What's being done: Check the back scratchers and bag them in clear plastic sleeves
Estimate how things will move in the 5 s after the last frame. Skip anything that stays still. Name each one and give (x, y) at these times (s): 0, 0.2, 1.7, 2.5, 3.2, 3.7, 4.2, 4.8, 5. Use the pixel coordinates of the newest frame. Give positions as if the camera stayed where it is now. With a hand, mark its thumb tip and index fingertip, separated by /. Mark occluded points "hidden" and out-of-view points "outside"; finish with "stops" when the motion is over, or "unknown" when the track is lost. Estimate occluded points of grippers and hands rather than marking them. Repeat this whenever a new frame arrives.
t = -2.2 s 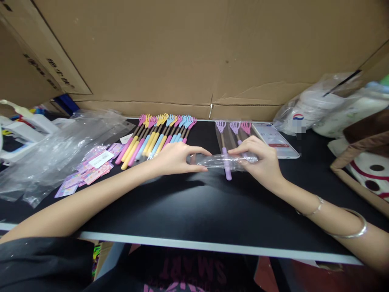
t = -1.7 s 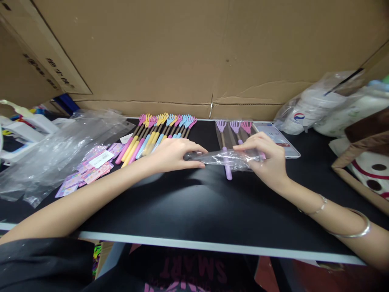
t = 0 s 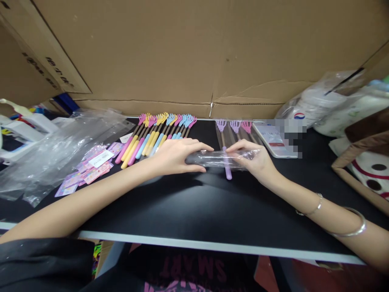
clear plastic sleeve: (204, 158) (202, 157) (159, 141) (156, 144) (158, 146) (168, 146) (184, 152) (179, 151) (178, 150)
pink back scratcher: (187, 132) (187, 132) (183, 141) (201, 140) (204, 139) (242, 129) (271, 133) (258, 148) (257, 151)
left hand: (206, 170)/(211, 151) (205, 166)/(209, 150) (166, 146)/(167, 133) (165, 147)/(167, 137) (166, 153)/(169, 140) (172, 155)/(176, 138) (192, 159)/(196, 144) (186, 157)/(189, 146) (185, 156)/(187, 144)
right hand: (228, 154)/(226, 153) (226, 155)/(225, 153) (189, 156)/(180, 145) (201, 147)/(202, 147) (206, 143)/(204, 141) (245, 133)/(243, 129) (265, 127)/(264, 138) (253, 148)/(257, 154) (251, 151)/(254, 158)

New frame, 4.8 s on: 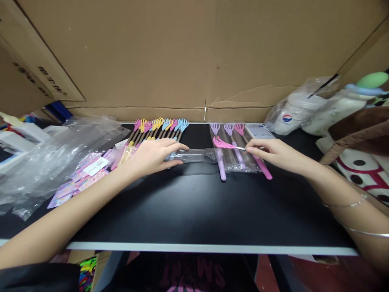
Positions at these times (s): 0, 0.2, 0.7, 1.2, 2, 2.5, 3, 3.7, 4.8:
clear plastic sleeve: (174, 155) (173, 154) (176, 156) (179, 159) (183, 160) (183, 157) (184, 159) (181, 158) (179, 152)
pink back scratcher: (249, 149) (248, 153) (242, 160) (242, 163) (236, 160) (229, 156) (227, 161) (226, 159) (216, 155)
left hand: (182, 161)/(184, 150) (180, 160)/(183, 148) (182, 163)/(184, 150) (184, 167)/(187, 153) (187, 167)/(191, 153) (188, 164)/(191, 150) (193, 166)/(196, 151) (188, 163)/(190, 152) (182, 157)/(183, 148)
right hand: (245, 149)/(250, 155) (244, 152)/(248, 158) (238, 158)/(248, 166) (233, 161)/(238, 165) (235, 163)/(231, 159) (235, 158)/(228, 154) (233, 161)/(225, 158) (235, 160)/(230, 158) (235, 159)/(235, 159)

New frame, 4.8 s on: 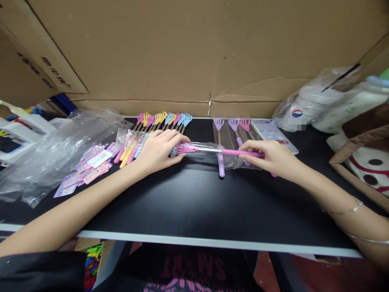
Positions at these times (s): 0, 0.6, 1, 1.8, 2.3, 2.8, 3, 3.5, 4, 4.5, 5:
clear plastic sleeve: (182, 147) (184, 146) (192, 136) (195, 150) (198, 155) (201, 146) (201, 149) (202, 152) (217, 140) (218, 143) (224, 133)
pink back scratcher: (220, 151) (218, 149) (225, 141) (215, 151) (211, 153) (205, 147) (203, 150) (201, 152) (214, 142) (217, 143) (219, 135)
left hand: (184, 152)/(186, 142) (186, 154)/(191, 134) (172, 137)/(176, 123) (182, 150)/(186, 140) (185, 151)/(190, 144) (177, 147)/(183, 139) (178, 148)/(186, 142) (180, 148)/(188, 145) (184, 158)/(184, 136) (188, 155)/(187, 150) (185, 141)/(181, 137)
right hand: (239, 155)/(240, 155) (238, 153)/(238, 152) (248, 146)/(246, 145) (239, 157)/(238, 151) (236, 158)/(234, 153) (249, 143)/(233, 144) (243, 151)/(232, 147) (239, 153)/(228, 153) (250, 136)/(250, 142) (251, 136)/(250, 138) (256, 135)/(251, 132)

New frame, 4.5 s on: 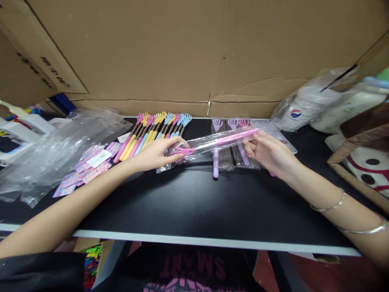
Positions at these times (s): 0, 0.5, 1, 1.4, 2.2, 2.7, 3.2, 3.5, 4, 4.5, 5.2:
clear plastic sleeve: (218, 143) (223, 133) (231, 137) (220, 156) (201, 150) stops
pink back scratcher: (216, 143) (218, 135) (229, 135) (220, 153) (204, 152) (203, 151) stops
left hand: (187, 154)/(186, 150) (184, 141)/(181, 137) (197, 123)/(198, 120) (203, 131)/(205, 128) (197, 170)/(196, 166) (200, 179)/(196, 177) (193, 176)/(192, 178) (200, 174)/(194, 176) (197, 171)/(197, 169) (197, 170)/(199, 168) (197, 174)/(199, 171)
right hand: (250, 136)/(249, 138) (255, 135)/(250, 132) (250, 152)/(255, 144) (222, 179)/(227, 174) (200, 178)/(205, 176) (201, 182)/(204, 177) (210, 185)/(206, 182) (204, 180)/(205, 179) (201, 173)/(206, 172) (205, 171)/(203, 173) (209, 177)/(205, 175)

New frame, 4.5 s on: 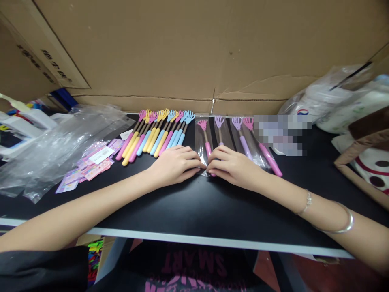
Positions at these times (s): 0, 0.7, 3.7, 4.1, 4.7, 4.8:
right hand: (210, 170)/(207, 172) (214, 176)/(209, 174) (216, 165)/(212, 171) stops

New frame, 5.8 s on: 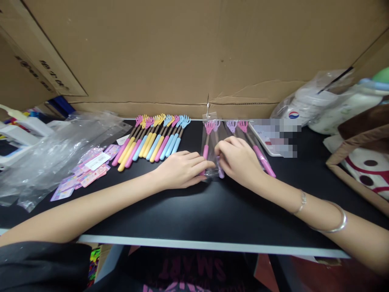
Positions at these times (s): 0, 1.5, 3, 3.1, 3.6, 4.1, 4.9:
clear plastic sleeve: (208, 148) (211, 143) (233, 147) stops
pink back scratcher: (206, 148) (209, 143) (231, 146) stops
left hand: (208, 175)/(210, 166) (207, 163)/(209, 158) (220, 157)/(220, 143) (220, 159)/(221, 144) (220, 159)/(224, 144) (220, 158)/(225, 143) (199, 160)/(211, 148)
right hand: (220, 155)/(216, 157) (213, 156)/(208, 158) (244, 154)/(238, 145) (244, 155)/(238, 143) (243, 155)/(237, 144) (238, 162)/(229, 146) (241, 161)/(230, 147)

